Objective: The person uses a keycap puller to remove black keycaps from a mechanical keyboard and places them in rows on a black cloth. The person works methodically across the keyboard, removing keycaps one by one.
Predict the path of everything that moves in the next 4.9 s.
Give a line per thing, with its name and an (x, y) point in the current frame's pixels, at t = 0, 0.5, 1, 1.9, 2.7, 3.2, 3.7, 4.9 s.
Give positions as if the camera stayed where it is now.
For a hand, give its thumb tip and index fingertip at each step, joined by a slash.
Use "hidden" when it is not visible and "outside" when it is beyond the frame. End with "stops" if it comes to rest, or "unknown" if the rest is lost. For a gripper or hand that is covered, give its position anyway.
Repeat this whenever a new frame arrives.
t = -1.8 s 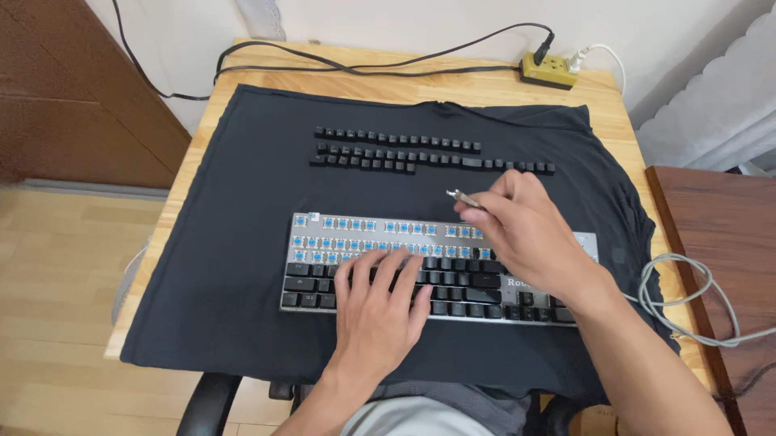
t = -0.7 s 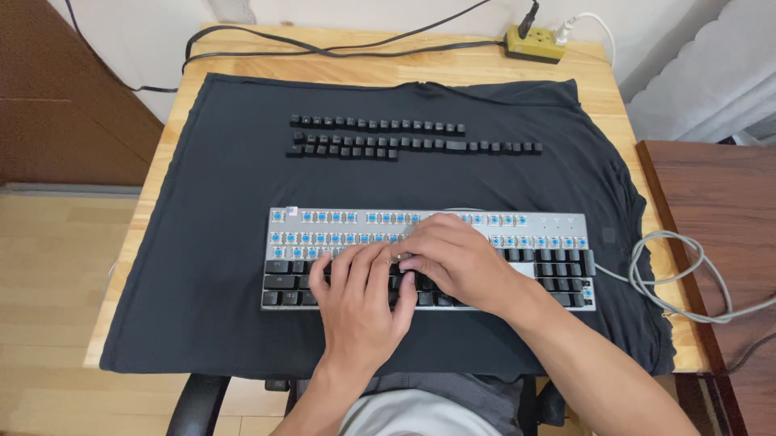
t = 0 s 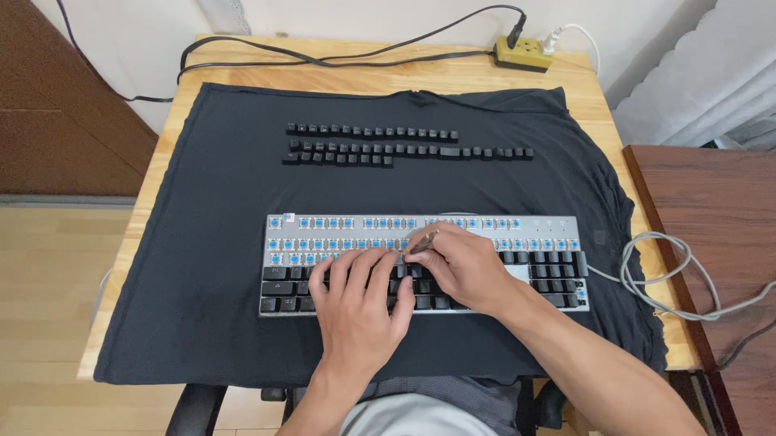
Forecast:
metal keycap puller: (422, 245) (435, 251) (422, 258) (437, 289) (408, 153) (402, 155) (414, 138) (423, 267)
small black keycap: (401, 259) (398, 271) (395, 273) (398, 274) hidden hidden (399, 161) (399, 161)
left hand: (404, 277)/(396, 257) (415, 278)/(395, 264) (412, 279)/(395, 274) (386, 276)/(393, 268) (415, 289)/(413, 271) (414, 289)/(412, 268) (417, 290)/(415, 264) (428, 285)/(411, 258)
right hand: (413, 254)/(411, 256) (410, 269)/(404, 265) (402, 271)/(406, 268) (402, 284)/(398, 265) (409, 166)/(417, 162) (403, 167)/(404, 154) (431, 171)/(419, 123) (410, 269)/(404, 265)

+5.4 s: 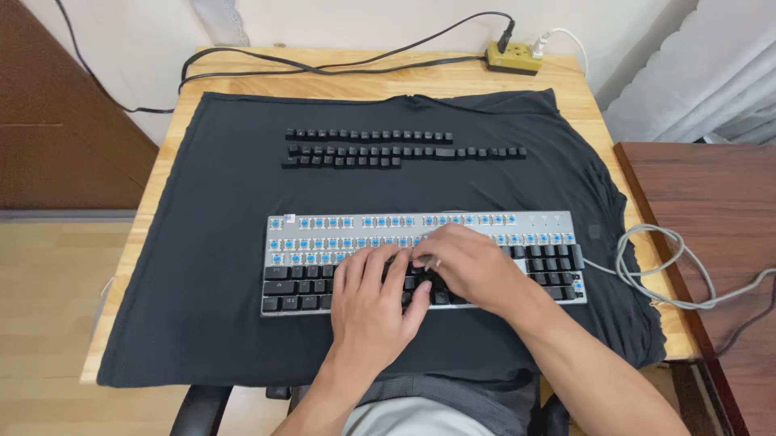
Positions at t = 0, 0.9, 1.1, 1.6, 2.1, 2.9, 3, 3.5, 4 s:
metal keycap puller: (429, 263) (446, 264) (440, 264) (460, 275) (442, 293) (412, 156) (408, 155) (404, 152) (464, 206)
small black keycap: hidden (411, 270) (408, 270) (408, 264) (405, 265) (405, 197) (405, 190) (405, 162) (407, 163)
left hand: (423, 279)/(408, 255) (423, 275)/(405, 267) (427, 275)/(406, 271) (406, 267)/(409, 252) (397, 270)/(401, 252) (421, 279)/(420, 263) (421, 280)/(420, 264) (418, 280)/(419, 264) (438, 278)/(430, 253)
right hand: (425, 256)/(415, 253) (417, 271)/(415, 264) (416, 269)/(414, 263) (428, 261)/(429, 260) (409, 275)/(405, 257) (419, 173)/(420, 164) (415, 171)/(414, 163) (409, 169)/(411, 155) (456, 212)/(435, 206)

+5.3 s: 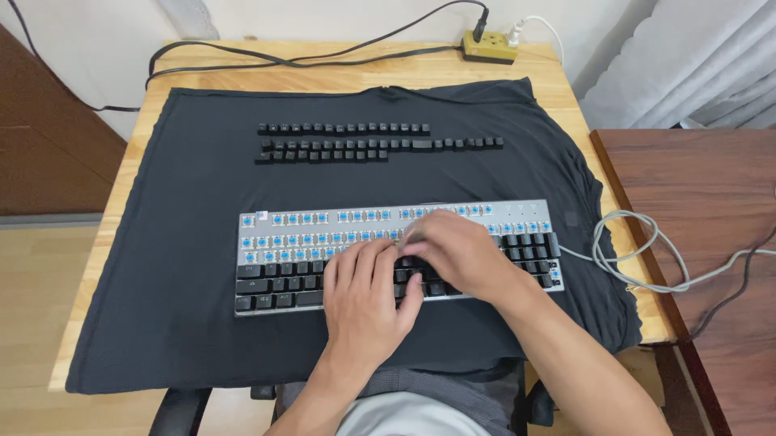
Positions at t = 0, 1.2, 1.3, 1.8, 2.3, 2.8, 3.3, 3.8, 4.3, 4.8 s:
metal keycap puller: (406, 240) (452, 217) (452, 219) (423, 260) (414, 269) (455, 274) (413, 283) (413, 158) (386, 144) (401, 125)
small black keycap: hidden (420, 239) (418, 237) (395, 267) (392, 270) (392, 261) (387, 258) (390, 218) (392, 184) (394, 155)
left hand: (413, 272)/(398, 253) (415, 272)/(397, 246) (414, 274)/(394, 245) (412, 268)/(394, 257) (410, 268)/(390, 263) (403, 266)/(392, 253) (380, 264)/(383, 242) (410, 269)/(406, 252) (413, 273)/(408, 258) (417, 275)/(408, 256)
right hand: (407, 248)/(404, 245) (425, 232)/(419, 234) (426, 230)/(420, 232) (404, 267)/(397, 264) (397, 272)/(396, 268) (454, 251)/(427, 263) (400, 261)/(393, 249) (417, 175)/(418, 164) (399, 161)/(398, 152) (404, 139)/(411, 137)

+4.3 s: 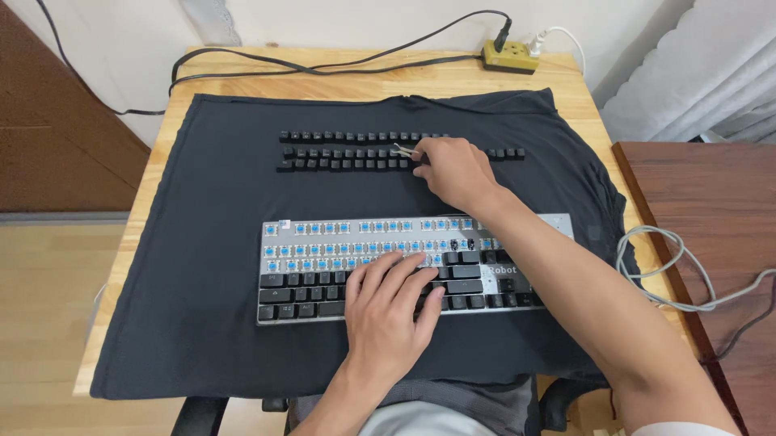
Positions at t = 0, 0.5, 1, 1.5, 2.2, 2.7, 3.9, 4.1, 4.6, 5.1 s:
metal keycap puller: (407, 153) (427, 135) (491, 215) (481, 226) (455, 255) (467, 248) (481, 274) (505, 275) (454, 289) (451, 200)
small black keycap: (415, 194) (417, 164) stops
small black keycap: (451, 258) (451, 258) (451, 258) (451, 258) hidden hidden (438, 271) (435, 268) (428, 264) hidden
left hand: (439, 286)/(434, 271) (443, 288)/(434, 269) (482, 295)/(455, 250) (458, 283)/(441, 252) (453, 282)/(433, 260) (449, 283)/(437, 258) (434, 282)/(434, 255) (431, 277)/(438, 255) (427, 275)/(423, 258) (434, 277)/(431, 260)
right hand: (420, 170)/(419, 161) (429, 150)/(436, 148) (478, 227)/(472, 220) (465, 240)/(462, 235) (444, 257)/(441, 259) (455, 248)/(448, 253) (449, 262)/(441, 261) (460, 260)/(457, 261) (444, 273)/(433, 255) (472, 210)/(450, 191)

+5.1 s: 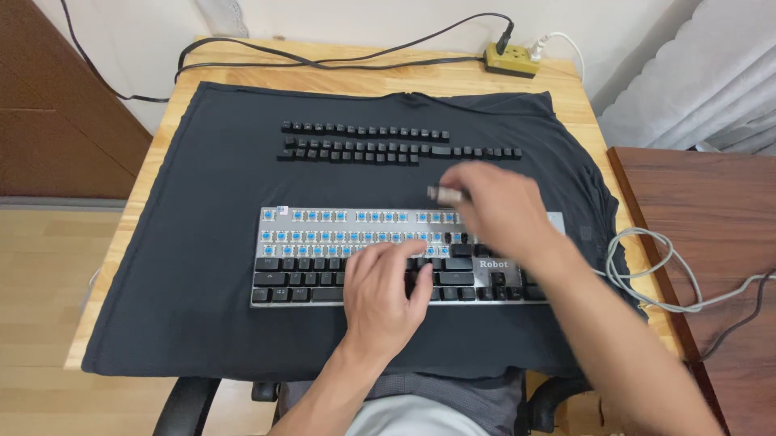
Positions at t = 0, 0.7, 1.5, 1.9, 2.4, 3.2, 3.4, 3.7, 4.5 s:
metal keycap puller: (446, 194) (420, 162) (500, 192) (497, 236) (486, 253) (481, 237) (482, 235) (483, 235) (459, 244)
wide black keycap: (461, 251) (461, 251) (461, 251) (461, 251) (460, 249) (461, 250) (462, 247) (458, 241) (451, 201)
left hand: (426, 266)/(424, 248) (433, 272)/(432, 259) (443, 269)/(445, 242) (456, 259)/(463, 244) (450, 259)/(449, 243) (454, 261)/(447, 248) (453, 258)/(448, 246) (454, 251)/(453, 239) (443, 205)/(448, 192)
right hand: (466, 204)/(446, 185) (424, 165)/(430, 154) (511, 209)/(509, 201) (469, 254)/(471, 236) (468, 264)/(472, 244) (468, 259)/(475, 243) (467, 255)/(475, 243) (469, 247)/(473, 241) (463, 223)/(459, 213)

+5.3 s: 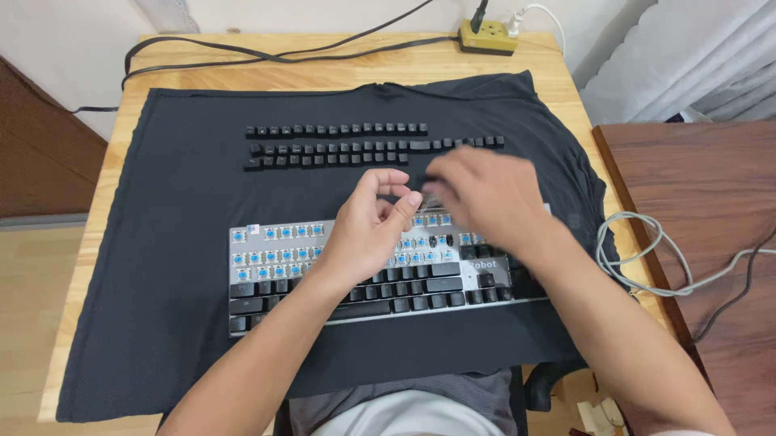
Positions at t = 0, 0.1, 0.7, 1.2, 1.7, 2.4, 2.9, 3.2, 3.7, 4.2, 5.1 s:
metal keycap puller: (432, 201) (430, 164) (416, 153) (483, 162) (514, 216) (488, 237) (534, 225) (498, 243) (499, 239) (514, 255) (456, 159)
small black keycap: (468, 252) (468, 252) (468, 252) (468, 252) (468, 252) (475, 247) (480, 243) (451, 247) (454, 246) (443, 234) hidden
left hand: (414, 195)/(404, 180) (416, 200)/(402, 182) (422, 209)/(414, 188) (452, 263)/(456, 236) (453, 270)/(456, 241) (454, 270)/(456, 239) (454, 270)/(456, 234) (458, 260)/(453, 238) (461, 254)/(459, 236) (443, 242)/(451, 224) (439, 252)/(438, 214)
right hand: (435, 182)/(430, 173) (442, 161)/(443, 151) (428, 163)/(428, 147) (501, 182)/(486, 171) (494, 230)/(491, 225) (472, 243)/(464, 243) (491, 232)/(487, 236) (465, 243)/(464, 242) (470, 236)/(471, 235) (496, 233)/(485, 255) (459, 164)/(458, 152)

